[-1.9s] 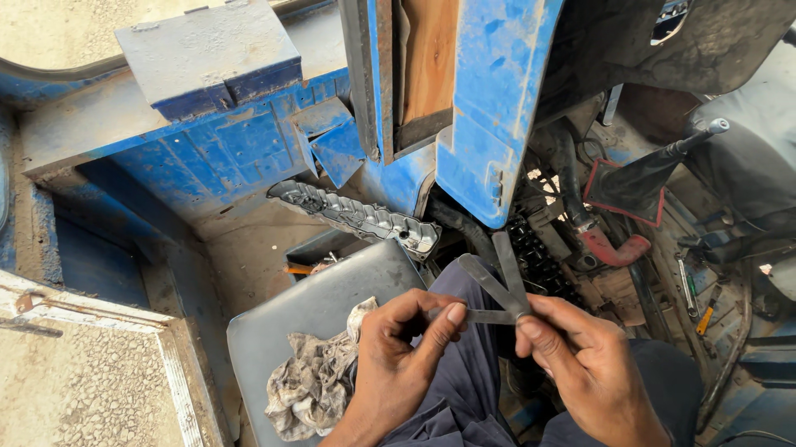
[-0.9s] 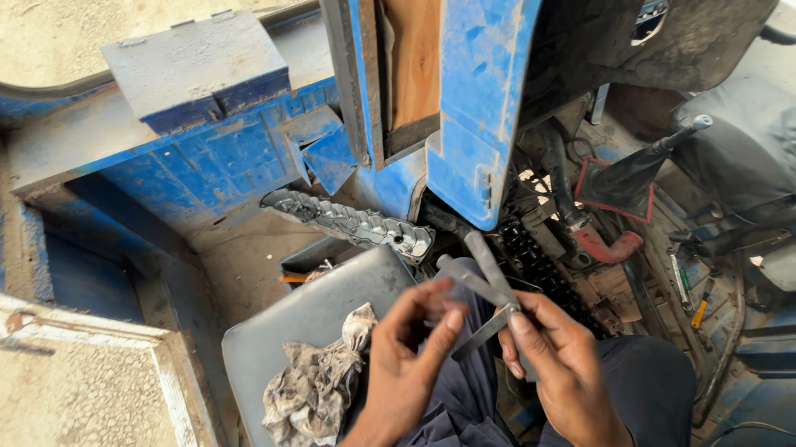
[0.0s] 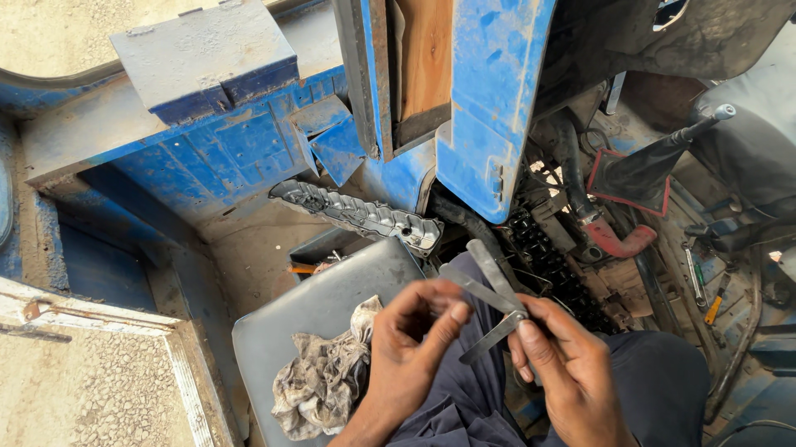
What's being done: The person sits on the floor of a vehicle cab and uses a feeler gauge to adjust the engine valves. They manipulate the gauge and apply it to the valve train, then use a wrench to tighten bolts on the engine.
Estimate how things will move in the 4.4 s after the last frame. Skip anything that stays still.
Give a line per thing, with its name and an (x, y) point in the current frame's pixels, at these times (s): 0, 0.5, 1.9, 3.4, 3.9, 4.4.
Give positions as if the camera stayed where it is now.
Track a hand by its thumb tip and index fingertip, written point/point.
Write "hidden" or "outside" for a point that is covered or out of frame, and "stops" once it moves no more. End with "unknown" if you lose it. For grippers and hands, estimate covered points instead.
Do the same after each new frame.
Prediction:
steel feeler gauge: (515, 315) (543, 301) (526, 314) (533, 339) (525, 331) (524, 323)
left hand: (465, 311)/(463, 297) (496, 341)/(494, 334) (521, 363)/(525, 349) (506, 383)/(520, 382) (509, 382)/(517, 375) (513, 371)/(509, 357)
right hand: (525, 323)/(504, 299) (552, 306)/(522, 294) (546, 307)/(503, 298) (565, 285)/(550, 260) (545, 309)/(575, 266) (530, 321)/(547, 275)

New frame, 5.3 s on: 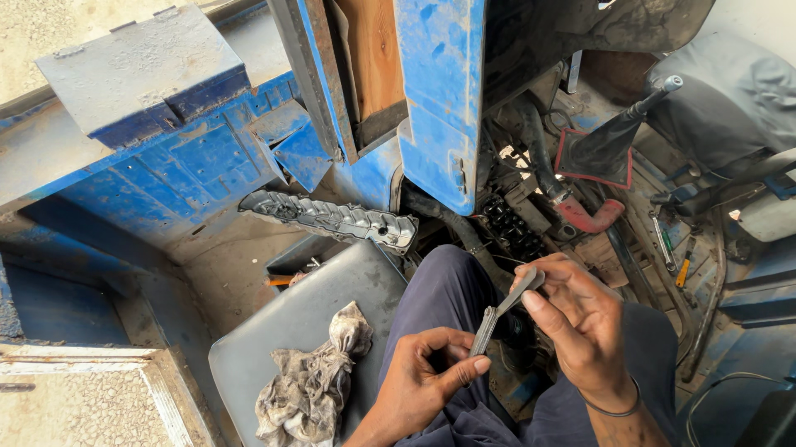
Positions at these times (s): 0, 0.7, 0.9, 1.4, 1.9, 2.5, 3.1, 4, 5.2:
steel feeler gauge: (491, 313) (477, 316) (464, 304) (455, 294) (448, 284) (486, 303) (496, 322) (504, 337) (525, 340)
left hand: (486, 365)/(483, 352) (474, 362)/(460, 356) (457, 352)/(443, 344) (457, 342)/(439, 334) (454, 321)/(440, 316) (481, 352)/(465, 332) (473, 359)/(466, 338) (483, 376)/(501, 366) (494, 383)/(510, 382)
right hand: (533, 296)/(521, 275) (530, 321)/(528, 303) (524, 311)/(525, 294) (502, 291)/(513, 296) (460, 366)/(481, 333) (546, 283)/(532, 267) (533, 289)/(507, 279) (550, 314)/(522, 296) (593, 264)/(565, 267)

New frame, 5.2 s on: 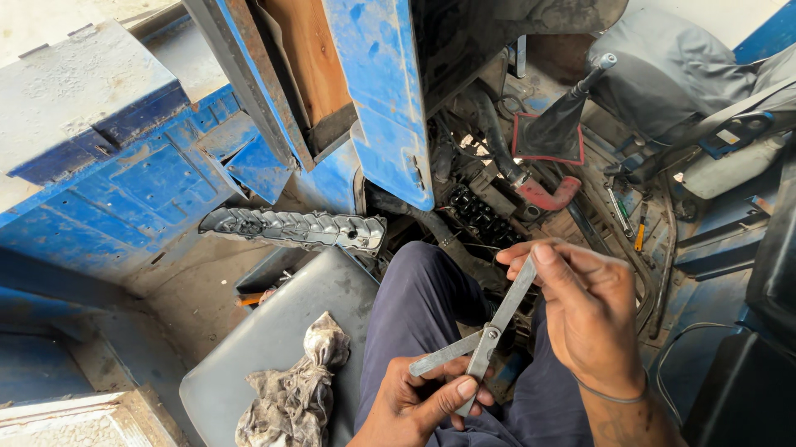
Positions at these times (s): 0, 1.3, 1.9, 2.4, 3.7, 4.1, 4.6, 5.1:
steel feeler gauge: (491, 333) (476, 324) (469, 327) (483, 316) (418, 351) (415, 329) (420, 322) (439, 304)
left hand: (467, 380)/(483, 375) (470, 377)/(482, 362) (469, 385)/(480, 363) (480, 416)/(475, 365) (406, 393)/(423, 339) (421, 355)/(430, 328) (423, 342)/(434, 309) (439, 349)/(439, 348)
right hand: (545, 251)/(520, 256) (543, 269)/(505, 271) (486, 355)/(472, 336) (493, 341)/(479, 325) (465, 337)/(462, 330) (460, 335)/(450, 331) (464, 340)/(450, 313) (467, 328)/(451, 303)

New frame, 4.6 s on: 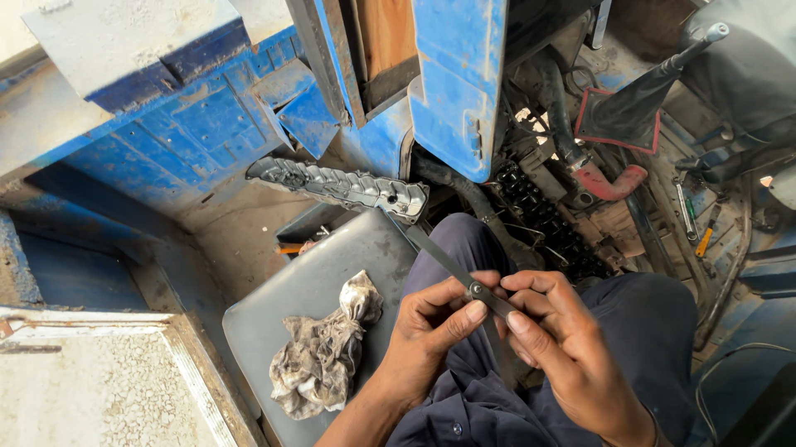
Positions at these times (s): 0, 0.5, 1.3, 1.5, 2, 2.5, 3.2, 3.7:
steel feeler gauge: (476, 289) (495, 275) (492, 280) (498, 285) (482, 305) (492, 303) (619, 210) (616, 176)
dirty crumpled rag: (323, 349) (323, 349) (323, 349) (323, 349) (323, 349) (323, 349) (354, 269) (322, 278)
left hand: (480, 308)/(493, 279) (490, 320)/(490, 319) (497, 319)/(491, 326) (500, 325)/(495, 326) (480, 299)/(475, 296) (368, 241)/(377, 246) (363, 287)/(345, 273) (351, 281)/(311, 280)
right hand: (520, 315)/(507, 285) (523, 304)/(508, 277) (514, 313)/(498, 286) (524, 314)/(505, 286) (506, 329)/(493, 300) (518, 330)/(504, 303) (631, 211)/(621, 198) (615, 180)/(615, 175)

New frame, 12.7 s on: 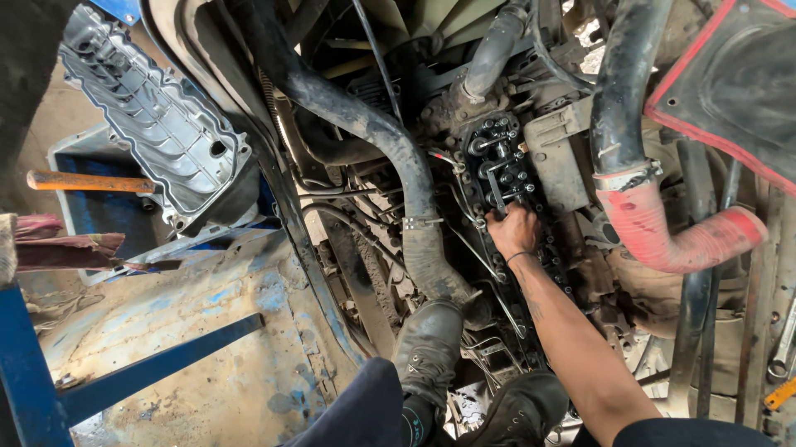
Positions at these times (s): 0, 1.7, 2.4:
steel feeler gauge: (498, 199) (492, 171) (479, 166)
right hand: (489, 212)/(506, 209) (496, 181)/(495, 181) (482, 169)/(484, 157)

